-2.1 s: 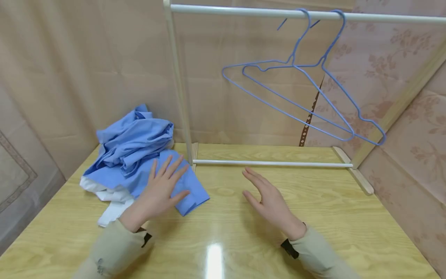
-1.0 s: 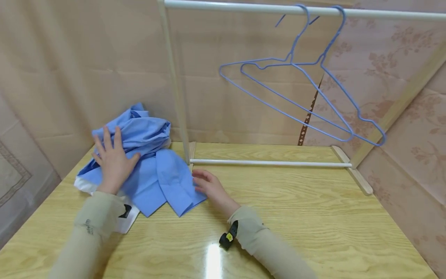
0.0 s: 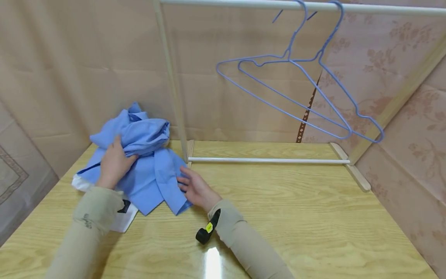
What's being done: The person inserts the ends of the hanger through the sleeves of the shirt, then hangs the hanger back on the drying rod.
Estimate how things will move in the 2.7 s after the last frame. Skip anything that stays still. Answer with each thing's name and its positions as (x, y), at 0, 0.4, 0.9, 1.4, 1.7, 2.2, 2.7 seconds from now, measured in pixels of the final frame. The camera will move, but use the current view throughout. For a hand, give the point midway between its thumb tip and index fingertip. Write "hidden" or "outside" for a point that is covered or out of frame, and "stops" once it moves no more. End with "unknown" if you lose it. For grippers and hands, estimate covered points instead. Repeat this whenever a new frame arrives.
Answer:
blue collared shirt: (139, 157) (142, 160) (145, 162) (147, 163) (149, 162) (151, 163) (154, 164)
left hand: (129, 145) (137, 150) (149, 154) (163, 164) (170, 168) (181, 174) (191, 176)
right hand: (181, 169) (180, 165) (187, 158) (181, 160) (183, 161) (187, 161) (189, 162)

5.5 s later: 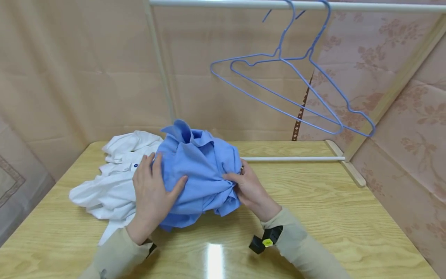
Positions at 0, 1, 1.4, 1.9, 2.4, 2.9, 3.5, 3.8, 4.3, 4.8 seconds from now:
blue collared shirt: (197, 175) (224, 179) (227, 183) (224, 188) stops
left hand: (174, 165) (209, 166) (213, 172) (211, 178) (210, 179) (208, 179) (212, 177) (210, 179) (211, 179) (212, 188)
right hand: (227, 167) (254, 165) (257, 170) (255, 180) (250, 188) (248, 189) (252, 190) (254, 188) (260, 179) (254, 172)

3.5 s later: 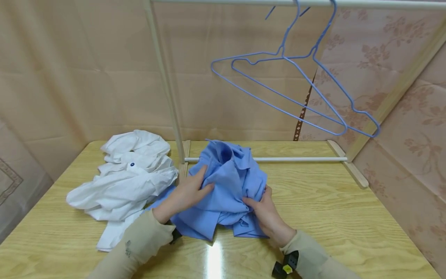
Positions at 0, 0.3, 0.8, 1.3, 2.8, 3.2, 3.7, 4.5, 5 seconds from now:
left hand: (213, 177) (211, 179) (211, 179) (212, 189) (210, 198) (208, 195) (204, 184) (203, 176) (202, 172)
right hand: (253, 191) (255, 189) (261, 180) (256, 173) (228, 145) (228, 148) (241, 145) (241, 151) (243, 149)

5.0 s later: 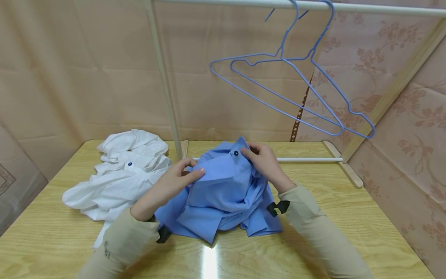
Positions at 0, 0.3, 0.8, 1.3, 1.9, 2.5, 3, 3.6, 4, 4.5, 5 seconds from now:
left hand: (202, 172) (201, 168) (198, 167) (193, 163) (190, 161) (182, 158) (175, 152) (179, 157) (185, 161) (188, 166) (192, 169)
right hand: (242, 149) (247, 144) (255, 138) (266, 135) (279, 135) (285, 134) (282, 135) (265, 146) (254, 149) (257, 151) (265, 146)

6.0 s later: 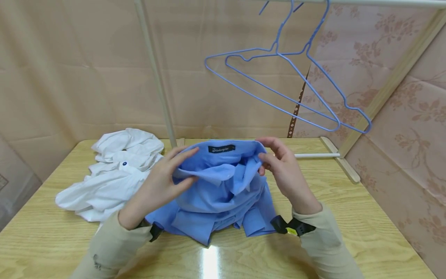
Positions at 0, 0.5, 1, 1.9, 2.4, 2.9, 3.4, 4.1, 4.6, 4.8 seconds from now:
right hand: (259, 148) (253, 150) (249, 154) (250, 164) (251, 153) (247, 157) (248, 153) (249, 151) (246, 151) (245, 153)

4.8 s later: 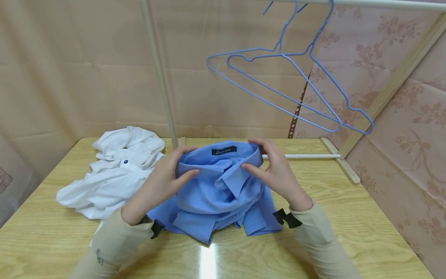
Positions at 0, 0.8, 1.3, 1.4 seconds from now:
right hand: (247, 153) (262, 146) (296, 96) (302, 86)

